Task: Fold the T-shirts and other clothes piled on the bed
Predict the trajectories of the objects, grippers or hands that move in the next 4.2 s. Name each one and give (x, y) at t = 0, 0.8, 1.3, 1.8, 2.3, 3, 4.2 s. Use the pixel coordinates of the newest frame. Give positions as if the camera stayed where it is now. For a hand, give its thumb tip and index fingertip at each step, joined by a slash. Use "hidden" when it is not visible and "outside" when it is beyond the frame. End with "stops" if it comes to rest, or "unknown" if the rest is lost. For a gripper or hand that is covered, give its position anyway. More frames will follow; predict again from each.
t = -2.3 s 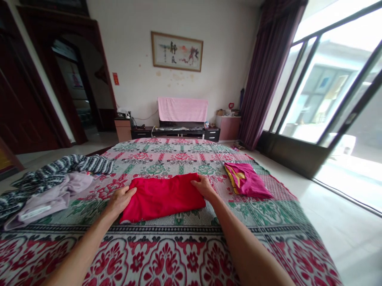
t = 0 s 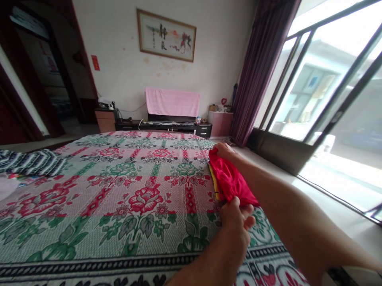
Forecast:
red folded garment: (230, 179) (239, 184) (238, 182) (234, 182) (194, 185) stops
left hand: (235, 197)/(236, 199) (225, 194)/(233, 209) (217, 194)/(224, 192) (218, 207)/(225, 193) (129, 212)/(135, 207) (81, 219)/(92, 212) (82, 219)/(92, 213)
right hand: (216, 154)/(212, 153) (243, 172)/(242, 176) (245, 176)/(243, 173) (237, 170)/(238, 166) (219, 174)/(216, 170) (151, 191)/(147, 192) (152, 190)/(151, 190)

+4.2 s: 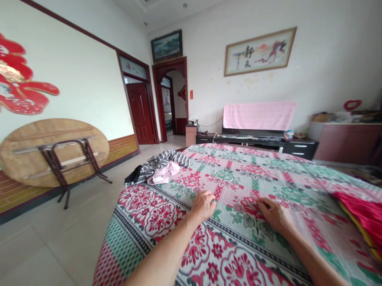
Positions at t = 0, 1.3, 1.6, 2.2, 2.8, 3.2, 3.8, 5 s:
black and white striped knit top: (155, 163) (155, 163) (164, 158) (222, 182) (229, 197) (230, 199) (231, 200) (239, 177)
left hand: (215, 201)/(217, 201) (143, 174)/(136, 180) (149, 158)/(148, 161) (245, 202)/(245, 201) (209, 194)/(208, 181) (207, 192)/(211, 182) (203, 183)/(204, 178) (192, 184)/(194, 181)
right hand: (258, 203)/(254, 203) (258, 201)/(255, 203) (258, 201)/(254, 202) (271, 194)/(264, 196) (272, 206)/(265, 203) (279, 223)/(264, 209) (305, 221)/(284, 212) (293, 171)/(293, 168)

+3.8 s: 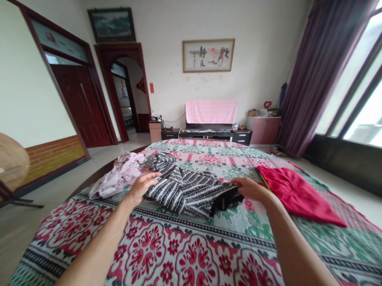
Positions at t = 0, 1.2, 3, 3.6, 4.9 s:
black and white striped knit top: (188, 191) (196, 168) (192, 166) (198, 166) (198, 167)
left hand: (159, 181)/(161, 175) (151, 184)/(153, 180) (153, 186)/(157, 184) stops
right hand: (240, 193)/(228, 190) (232, 155)/(233, 153) (220, 182)/(225, 170) (238, 168)/(233, 163) (238, 166)/(236, 169)

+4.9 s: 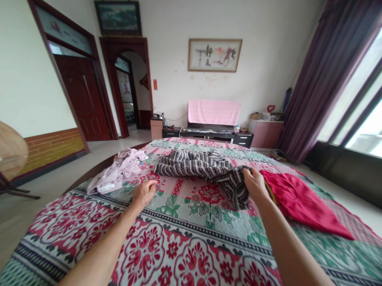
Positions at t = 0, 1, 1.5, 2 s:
black and white striped knit top: (200, 168) (199, 171) (199, 165) (186, 183)
left hand: (154, 185)/(157, 183) (161, 174)/(162, 173) (154, 156)/(151, 154) (141, 171)/(141, 165)
right hand: (243, 169)/(240, 172) (234, 177)/(234, 178) (250, 161)/(248, 160) (224, 198)/(218, 196)

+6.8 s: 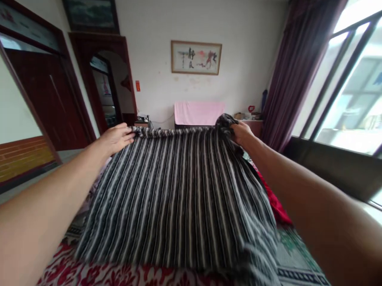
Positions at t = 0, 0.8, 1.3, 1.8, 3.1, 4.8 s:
black and white striped knit top: (176, 195) (187, 169) (184, 165) (179, 181) (188, 183) (182, 182)
left hand: (134, 131)/(129, 125) (148, 185)/(150, 176) (132, 168)/(136, 165) (116, 193)/(122, 188) (134, 194)/(138, 193) (119, 196)/(127, 192)

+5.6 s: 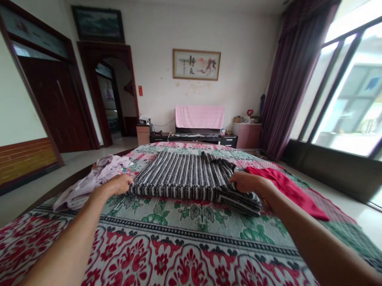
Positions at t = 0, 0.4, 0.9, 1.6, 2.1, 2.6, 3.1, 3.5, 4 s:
left hand: (125, 188)/(133, 187) (141, 172)/(138, 168) (134, 176)/(132, 169) (135, 176)/(134, 171) (134, 177)/(136, 179) (141, 177)/(143, 175) (150, 179)/(149, 178) stops
right hand: (242, 187)/(232, 191) (223, 166)/(220, 164) (232, 172)/(236, 181) (239, 186)/(235, 183) (238, 184)/(232, 181) (243, 179)/(242, 183) (231, 174)/(226, 173) (220, 176)/(215, 169) (223, 170)/(223, 164)

